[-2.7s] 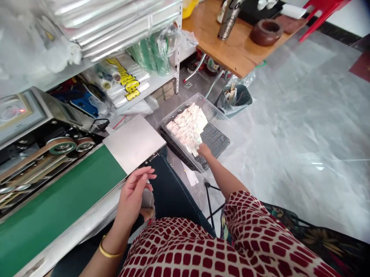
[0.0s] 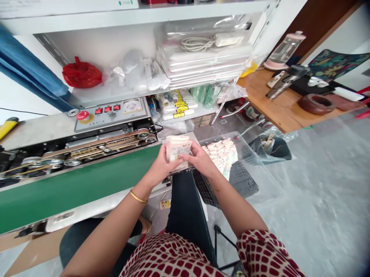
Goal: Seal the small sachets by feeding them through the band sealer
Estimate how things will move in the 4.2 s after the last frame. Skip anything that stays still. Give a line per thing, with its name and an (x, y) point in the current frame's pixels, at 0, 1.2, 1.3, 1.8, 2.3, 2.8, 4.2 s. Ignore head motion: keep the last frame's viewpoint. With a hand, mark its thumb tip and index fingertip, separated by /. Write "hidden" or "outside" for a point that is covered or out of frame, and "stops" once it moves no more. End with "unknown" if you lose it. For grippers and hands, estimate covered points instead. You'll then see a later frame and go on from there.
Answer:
stack of small sachets: (179, 149) (135, 165) (135, 167) (132, 170) (133, 171) (135, 164) (131, 165)
small white sachet: hidden (141, 160) (142, 161) (132, 153) (132, 153) (132, 153) hidden
small white sachet: hidden hidden hidden hidden (157, 145) (108, 160) (108, 160)
small white sachet: hidden hidden hidden hidden hidden (131, 166) (64, 175)
left hand: (183, 159)/(177, 144) (136, 175)/(140, 162) (136, 176)/(140, 163) (127, 178)/(129, 163) (127, 177)/(134, 168) (135, 178)/(135, 162) (129, 169)/(132, 164)
right hand: (180, 155)/(179, 143) (146, 164)/(147, 161) (146, 164)/(147, 160) (148, 147)/(154, 143) (158, 146)/(162, 148) (135, 171)/(135, 166) (157, 153)/(161, 152)

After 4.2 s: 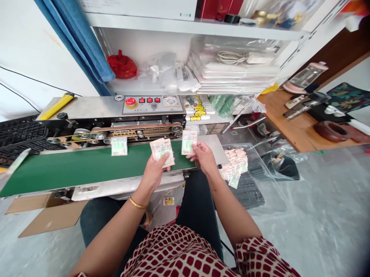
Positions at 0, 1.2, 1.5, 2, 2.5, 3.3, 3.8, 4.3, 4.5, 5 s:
stack of small sachets: (162, 152) (163, 151) (167, 149) (165, 152) (167, 152) (175, 149) (167, 151) (172, 150) (192, 140) (167, 145)
small white sachet: (189, 142) (102, 147) (102, 147) (102, 147) hidden hidden hidden hidden hidden hidden
small white sachet: hidden (177, 139) (152, 142) (152, 142) (152, 142) hidden hidden hidden hidden hidden
small white sachet: hidden hidden (173, 148) (183, 138) (143, 143) (143, 143) (143, 143) hidden hidden hidden
small white sachet: hidden hidden hidden hidden (184, 145) (146, 143) (146, 143) (146, 143) (146, 143) hidden
small white sachet: hidden hidden hidden hidden hidden (174, 148) (192, 141) (159, 141) stops
left hand: (171, 153)/(168, 150) (168, 152)/(167, 149) (172, 153)/(169, 147) (168, 152)/(168, 150) (171, 152)/(171, 149) (173, 151)/(175, 149) (168, 151)/(169, 149) (170, 150)/(173, 149) (172, 154)/(174, 148) (176, 159)/(179, 154)
right hand: (192, 144)/(192, 145) (186, 139)/(186, 139) (175, 154)/(172, 151) (186, 138)/(188, 140) (184, 149)/(181, 147) (175, 155)/(172, 152) (190, 143)/(189, 146) (179, 152)/(176, 150) (190, 142)/(191, 145) (252, 138)/(260, 127)

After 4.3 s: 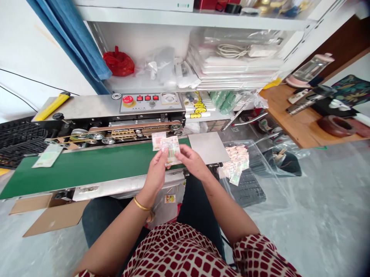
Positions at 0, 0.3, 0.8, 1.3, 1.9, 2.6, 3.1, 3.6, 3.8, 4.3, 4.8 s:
stack of small sachets: (171, 150) (191, 139) (165, 145) (165, 145) hidden hidden hidden hidden hidden hidden hidden
stack of small sachets: hidden hidden hidden (264, 171) (265, 164) (262, 164) (260, 164) (262, 164) (273, 164) (246, 142) (232, 143)
left hand: (169, 149)/(173, 148) (171, 154)/(174, 147) (176, 158)/(178, 153) (205, 161)/(204, 157) (221, 166)/(220, 163) (217, 172)/(217, 169) (213, 175)/(213, 172) (216, 177)/(216, 175) (213, 177)/(213, 174) (225, 159)/(215, 132) (213, 153)/(207, 133)
right hand: (178, 151)/(176, 149) (190, 141)/(191, 144) (255, 136)/(263, 124) unknown

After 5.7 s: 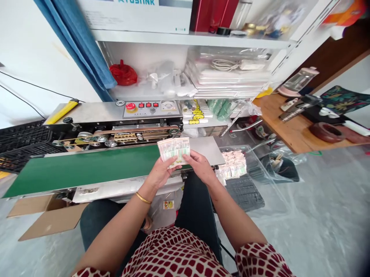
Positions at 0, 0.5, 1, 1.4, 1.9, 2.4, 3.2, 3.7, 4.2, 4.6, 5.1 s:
stack of small sachets: (174, 151) (161, 155) (162, 156) (160, 154) (161, 154) (162, 154) (163, 153) (163, 155) (170, 151) (173, 154) (170, 154)
small white sachet: (183, 149) (180, 140) (139, 145) (139, 145) (139, 145) hidden hidden hidden hidden hidden hidden
small white sachet: hidden hidden (189, 142) (166, 141) (166, 141) (166, 141) hidden hidden hidden hidden hidden
small white sachet: hidden hidden hidden hidden (188, 141) (156, 141) (156, 141) (156, 141) hidden hidden hidden
small white sachet: hidden hidden hidden hidden hidden (172, 154) (159, 141) (159, 141) (159, 141) (159, 141) hidden
small white sachet: hidden hidden hidden hidden hidden hidden (170, 154) (180, 139) (140, 145) stops
small white sachet: hidden hidden hidden hidden hidden hidden hidden hidden hidden (175, 154) (183, 148)
left hand: (177, 157)/(177, 147) (167, 159)/(167, 152) (166, 154)/(169, 153) (169, 156)/(167, 150) (169, 155)/(168, 152) (170, 155)/(167, 151) (170, 153)/(167, 150) (166, 152)/(167, 151) (172, 153)/(174, 151) (172, 153)/(176, 151) (169, 153)/(174, 150)
right hand: (185, 154)/(179, 153) (183, 140)/(184, 142) (185, 146)/(185, 147) (180, 141)/(181, 140) (187, 143)/(189, 145) (176, 151)/(174, 148) (175, 151)/(174, 148) (183, 140)/(183, 142) (172, 158)/(171, 148) (181, 153)/(177, 149) (183, 151)/(182, 151)

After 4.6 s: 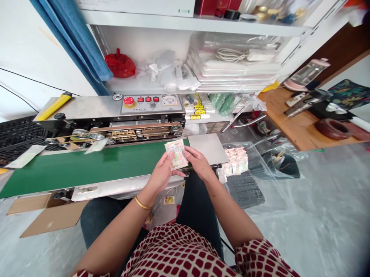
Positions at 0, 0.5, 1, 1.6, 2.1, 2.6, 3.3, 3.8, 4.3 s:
stack of small sachets: (176, 154) (172, 154) (166, 157) (191, 137) (157, 142) hidden hidden hidden hidden
stack of small sachets: hidden hidden hidden hidden hidden (268, 161) (269, 159) (259, 160) (256, 157)
small white sachet: (177, 153) (186, 147) (184, 137) (132, 144) (132, 144) hidden hidden hidden hidden
left hand: (175, 153)/(179, 149) (171, 153)/(176, 148) (168, 154)/(170, 151) (175, 156)/(178, 149) (186, 163)/(189, 159) (210, 171)/(210, 169) (217, 174)/(218, 172) (222, 178)/(219, 178) (228, 177)/(225, 179)
right hand: (184, 152)/(179, 147) (186, 150)/(185, 150) (186, 135)/(186, 137) (188, 140)/(189, 142) (275, 135)/(270, 134) unknown

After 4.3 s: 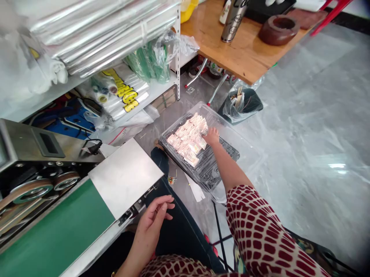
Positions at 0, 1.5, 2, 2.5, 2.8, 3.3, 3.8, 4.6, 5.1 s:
small white sachet: hidden hidden hidden hidden hidden hidden hidden outside (36, 233)
left hand: (167, 203)/(171, 198) (135, 225)/(122, 199) (123, 203)/(93, 176) unknown
right hand: (203, 135)/(209, 129) (177, 149)/(179, 134) (112, 212)/(110, 160) (101, 206)/(102, 165) (27, 269)/(58, 214) outside outside outside/(33, 274) (51, 233)/(75, 205)

